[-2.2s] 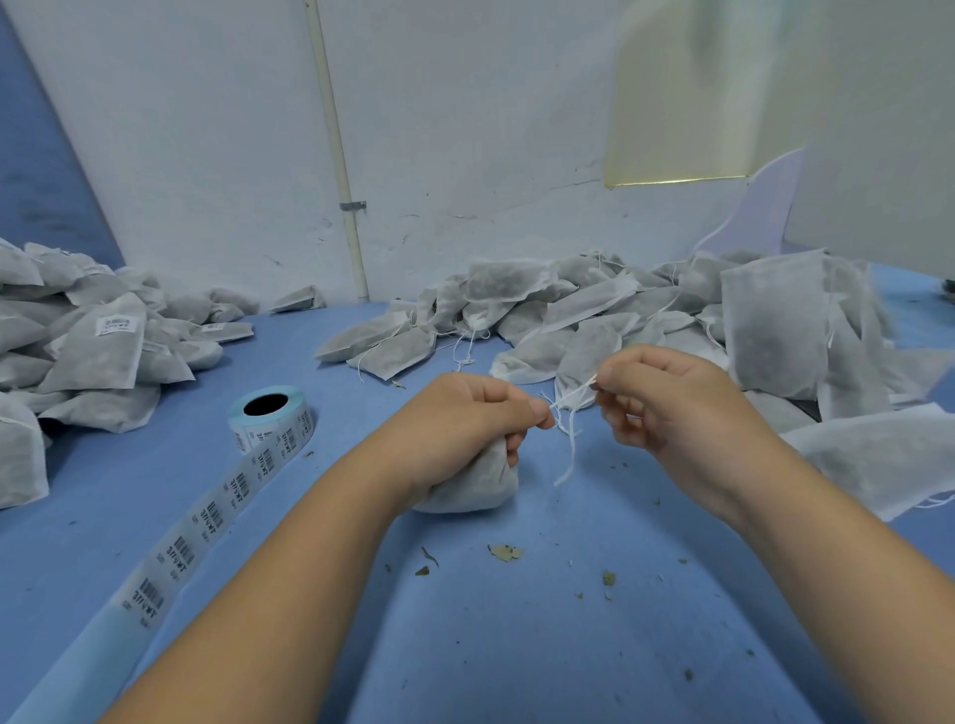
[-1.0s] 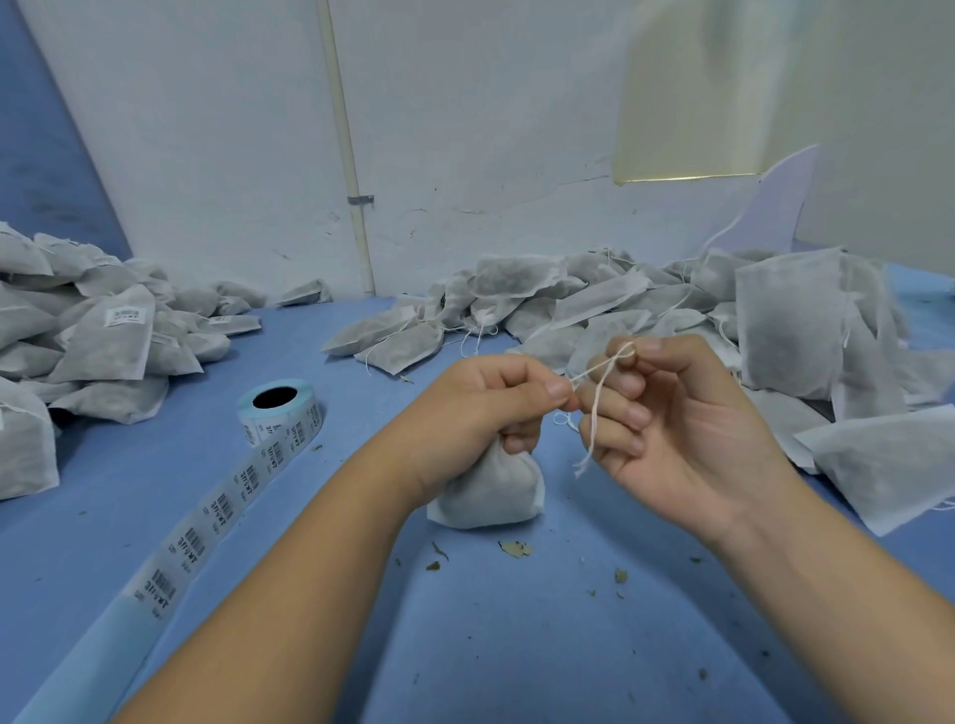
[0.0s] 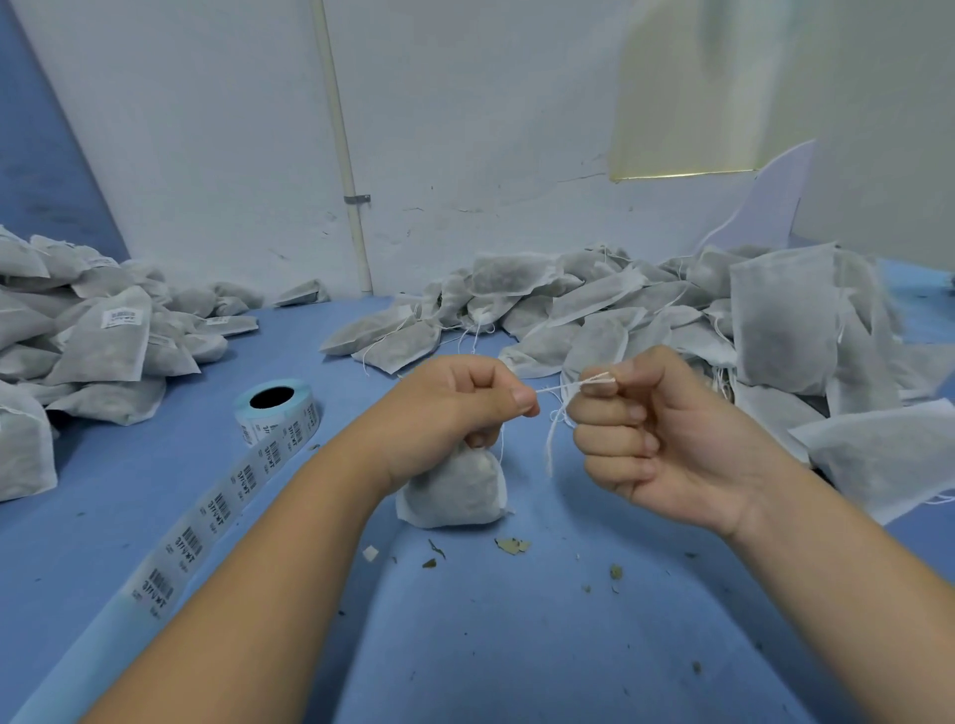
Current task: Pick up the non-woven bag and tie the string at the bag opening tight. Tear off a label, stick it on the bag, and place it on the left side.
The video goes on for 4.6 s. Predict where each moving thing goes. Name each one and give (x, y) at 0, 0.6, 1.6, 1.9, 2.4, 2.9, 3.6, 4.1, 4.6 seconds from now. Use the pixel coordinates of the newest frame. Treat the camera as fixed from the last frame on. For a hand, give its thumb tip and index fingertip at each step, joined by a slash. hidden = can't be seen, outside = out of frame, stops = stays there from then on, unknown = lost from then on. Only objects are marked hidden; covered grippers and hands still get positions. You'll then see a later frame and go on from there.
white non-woven drawstring bag: (455, 488) (498, 457) (520, 423) (407, 402) (95, 526) (44, 578) (23, 593) (47, 588) (44, 585)
blue label roll with trailing strip: (228, 499) (228, 499) (228, 499) (228, 499) (174, 544) (149, 564) (144, 571) (159, 567) (156, 566)
white barcode label: (155, 590) (155, 590) (155, 590) (155, 590) (155, 590) (142, 581) (135, 579) (147, 574) (143, 581)
left hand: (534, 397)/(529, 420) (540, 465)/(540, 448) (540, 404)/(549, 412) (406, 376)/(415, 379) (79, 497)/(97, 498) (52, 539)/(78, 531) (63, 559)/(100, 569) (71, 558)/(120, 556) (62, 553)/(117, 552)
right hand: (599, 389)/(623, 397) (673, 329)/(723, 346) (562, 427)/(530, 414) (532, 438)/(494, 416) (196, 563)/(189, 546) (162, 597)/(170, 607) (131, 585)/(151, 588) (127, 588)/(176, 617) (144, 589)/(122, 623)

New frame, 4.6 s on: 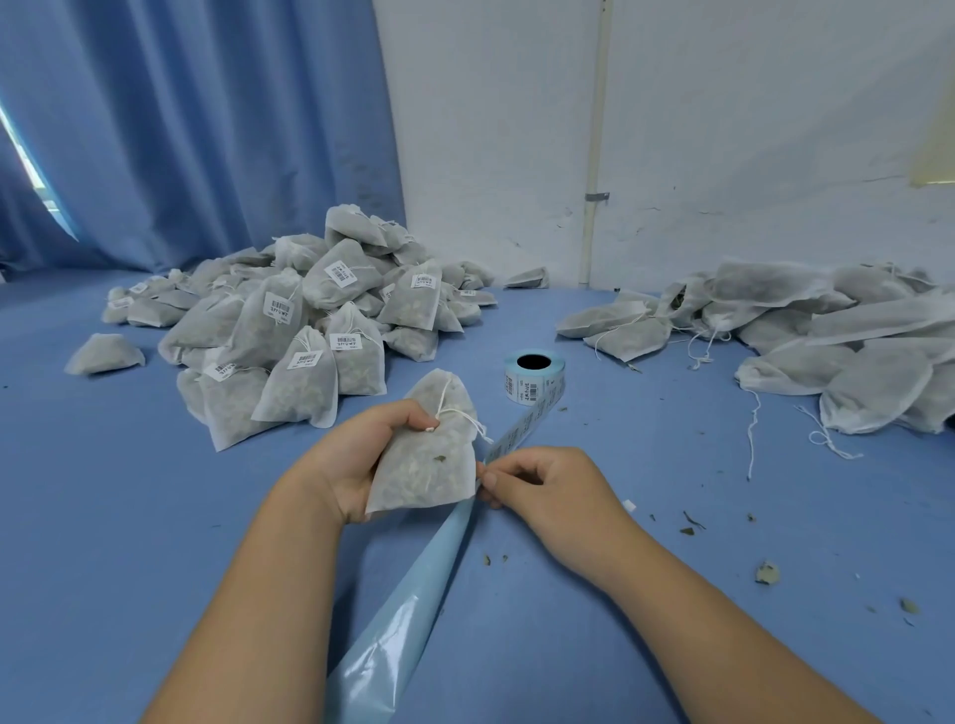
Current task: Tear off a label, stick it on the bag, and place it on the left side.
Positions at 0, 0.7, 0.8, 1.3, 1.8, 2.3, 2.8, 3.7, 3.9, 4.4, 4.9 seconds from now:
white non-woven drawstring bag: (428, 452) (445, 447) (446, 440) (604, 438) (647, 446) (653, 472) (657, 452) (677, 470) (707, 479) (697, 477) (597, 419)
blue label roll with trailing strip: (485, 463) (520, 469) (518, 452) stops
white barcode label: (486, 469) (532, 484) (549, 484) (728, 384) (811, 369) (722, 423) (702, 429) (698, 427) (734, 430) (722, 435) (606, 378)
left hand: (440, 435)/(464, 445) (450, 431)/(465, 429) (450, 424)/(466, 419) (610, 414)/(616, 401) (646, 419)/(646, 418) (657, 438)/(656, 440) (681, 442)/(666, 434) (683, 421)/(690, 428) (706, 422)/(711, 435) (721, 432)/(708, 435) (586, 333)/(620, 386)
right hand: (483, 475)/(474, 492) (548, 483)/(562, 497) (571, 479)/(584, 495) (762, 406)/(751, 413) (843, 396)/(836, 412) (742, 437)/(756, 459) (705, 469)/(717, 478) (709, 424)/(721, 396) (720, 433)/(703, 444) (737, 413)/(696, 451) (606, 438)/(597, 439)

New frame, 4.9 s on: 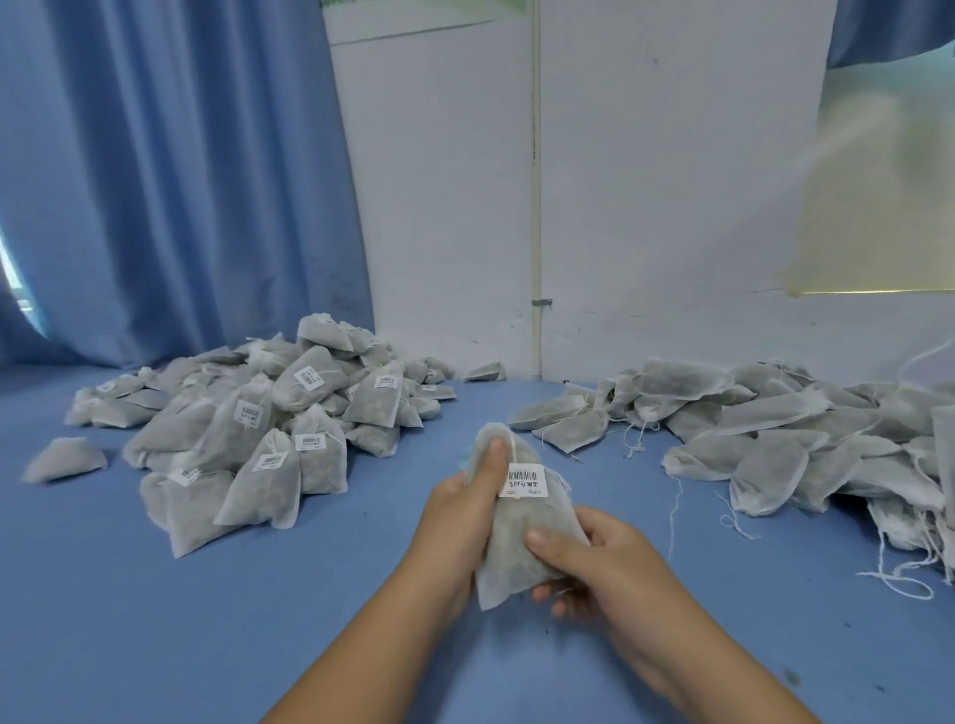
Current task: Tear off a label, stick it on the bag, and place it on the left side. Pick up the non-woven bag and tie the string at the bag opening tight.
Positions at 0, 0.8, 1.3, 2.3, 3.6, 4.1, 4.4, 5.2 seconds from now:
white non-woven drawstring bag: (522, 515) (354, 349) (459, 397) stops
white non-woven drawstring bag: (770, 472) (770, 472) (770, 472) (761, 470) (714, 491) (653, 477) (660, 484) (652, 493)
left hand: (507, 443)/(539, 486) (319, 347)/(315, 358) (411, 381)/(416, 382) (642, 507)/(666, 505) (721, 521)/(732, 474) (633, 491)/(645, 464) (634, 499)/(646, 481) (587, 466)/(581, 446)
right hand: (523, 534)/(519, 534) (398, 455)/(394, 465) (434, 460)/(426, 475) (786, 516)/(746, 458) (741, 487)/(716, 492) (747, 504)/(774, 539) (753, 501)/(779, 536) (678, 471)/(672, 486)

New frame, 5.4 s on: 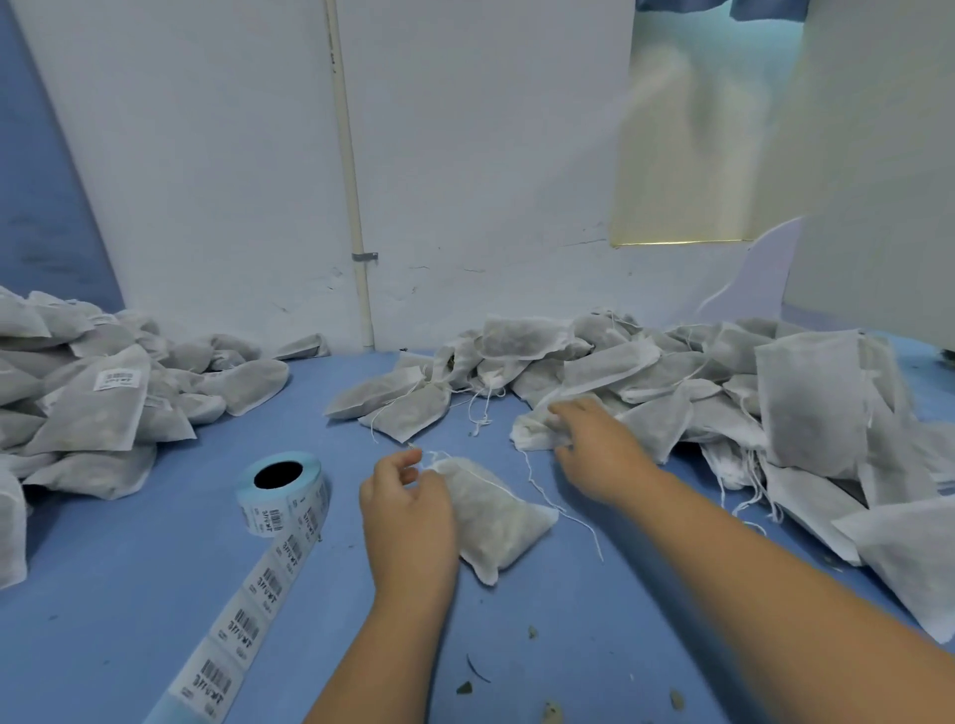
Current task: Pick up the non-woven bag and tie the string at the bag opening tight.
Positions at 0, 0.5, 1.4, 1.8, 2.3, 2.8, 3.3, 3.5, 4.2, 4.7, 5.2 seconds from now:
white non-woven drawstring bag: (540, 427) (536, 428) (606, 505) (604, 475) (553, 611) (606, 625) (575, 613) (553, 618) (595, 711) (574, 710) outside
left hand: (421, 473)/(423, 445) (451, 474)/(464, 450) (625, 466)/(617, 450) (593, 461)/(594, 442) (576, 494)/(625, 519) (706, 568)/(726, 615) (623, 427)/(665, 442) (633, 471)/(654, 518) (683, 516)/(707, 555) (650, 501)/(690, 540) (664, 516)/(704, 539)
right hand: (564, 444)/(549, 413) (548, 422)/(538, 431) (661, 461)/(604, 492) (654, 495)/(636, 521) (686, 480)/(692, 523) (686, 469)/(688, 512) (650, 512)/(658, 546) (666, 511)/(670, 536) (666, 511)/(651, 496) (674, 507)/(671, 524) (669, 513)/(662, 518)

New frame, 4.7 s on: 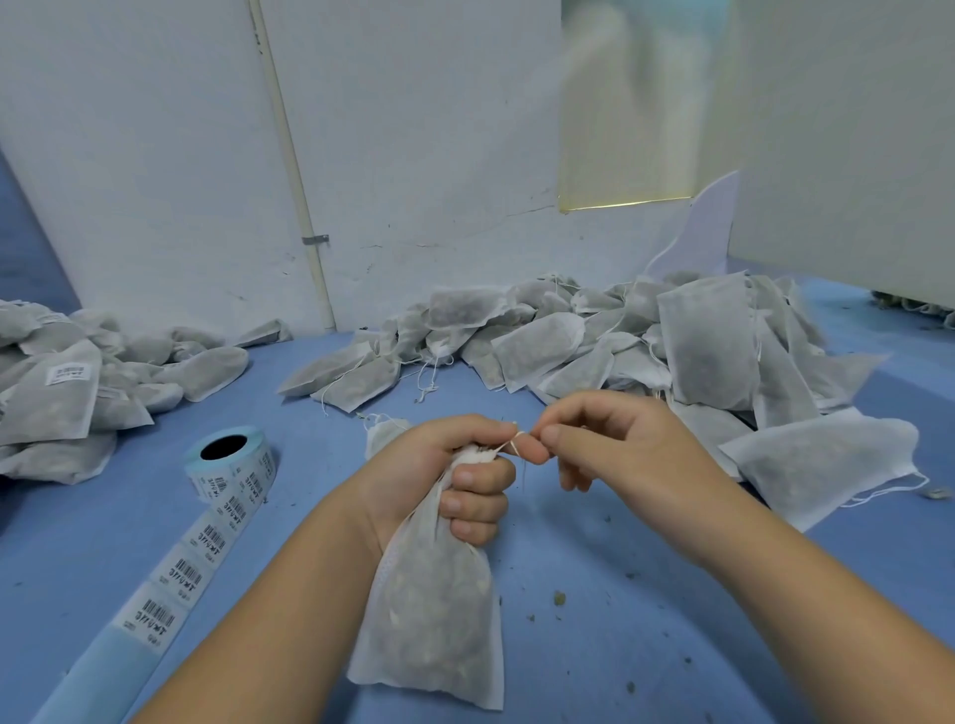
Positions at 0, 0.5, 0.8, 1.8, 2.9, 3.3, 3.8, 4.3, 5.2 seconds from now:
white non-woven drawstring bag: (433, 597) (424, 605) (427, 605) (407, 598) (415, 592) (415, 596) (408, 588) (436, 592) (400, 578)
left hand: (516, 431)/(538, 458) (522, 441)/(541, 453) (520, 439)/(534, 465) (530, 470)/(536, 490) (532, 445)/(520, 484) (533, 447)/(516, 480) (523, 443)/(523, 466) (534, 433)/(516, 471) (491, 427)/(479, 467)
right hand: (539, 434)/(532, 448) (527, 438)/(524, 444) (539, 444)/(529, 458) (550, 495)/(540, 501) (535, 454)/(529, 447) (534, 459)/(514, 468) (527, 465)/(531, 486) (524, 447)/(536, 460) (571, 421)/(580, 434)

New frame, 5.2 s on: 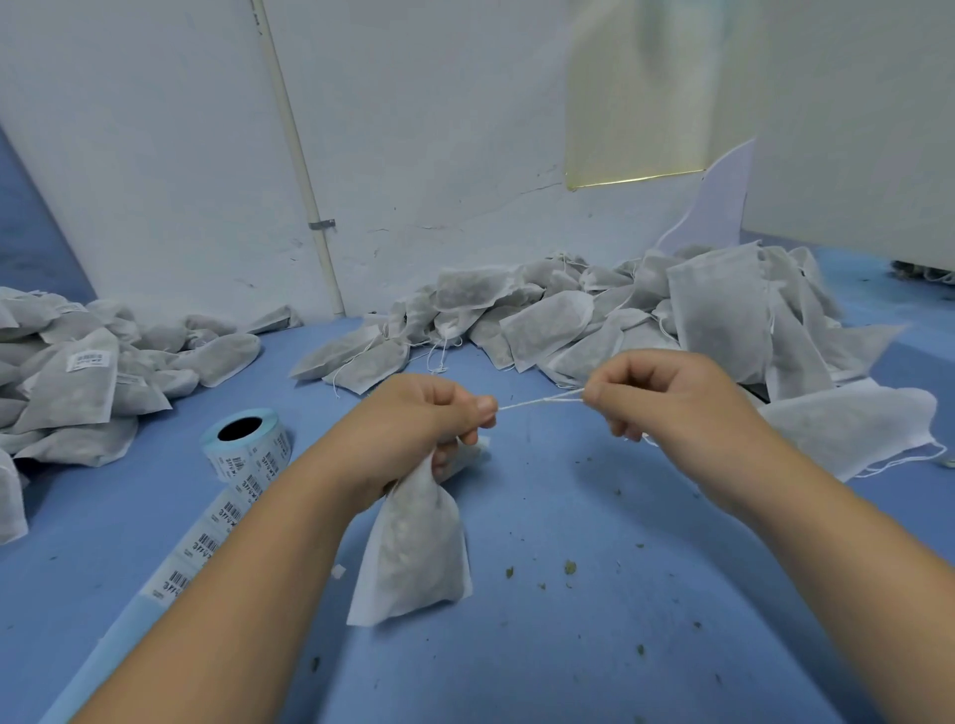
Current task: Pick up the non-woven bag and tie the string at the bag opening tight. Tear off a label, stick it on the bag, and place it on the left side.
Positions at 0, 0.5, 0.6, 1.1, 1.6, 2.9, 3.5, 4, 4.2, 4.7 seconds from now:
white non-woven drawstring bag: (413, 548) (427, 519) (451, 517) (506, 488) (463, 461) (57, 563) (52, 563) (94, 569) (108, 544) (261, 559)
blue label roll with trailing strip: (213, 530) (213, 530) (213, 530) (213, 530) (213, 530) (142, 582) (118, 594) (65, 686) stops
white barcode label: (169, 585) (169, 585) (169, 585) (169, 585) (169, 585) (144, 581) (145, 590) (198, 576) (256, 517) (244, 468)
left hand: (500, 402)/(488, 441) (498, 461)/(510, 456) (498, 479)/(505, 485) (511, 408)/(514, 440) (471, 445)/(476, 429) (53, 548)/(93, 520) (54, 544)/(93, 518) (78, 554)/(137, 526) (95, 521)/(107, 511) (244, 529)/(263, 498)
right hand: (579, 393)/(588, 407) (603, 362)/(618, 370) (616, 356)/(630, 361) (525, 467)/(521, 468) (508, 468)/(470, 456) (150, 593)/(153, 598) (164, 592)/(174, 623) (247, 545)/(261, 557) (317, 496)/(307, 518) (315, 455)/(309, 471)

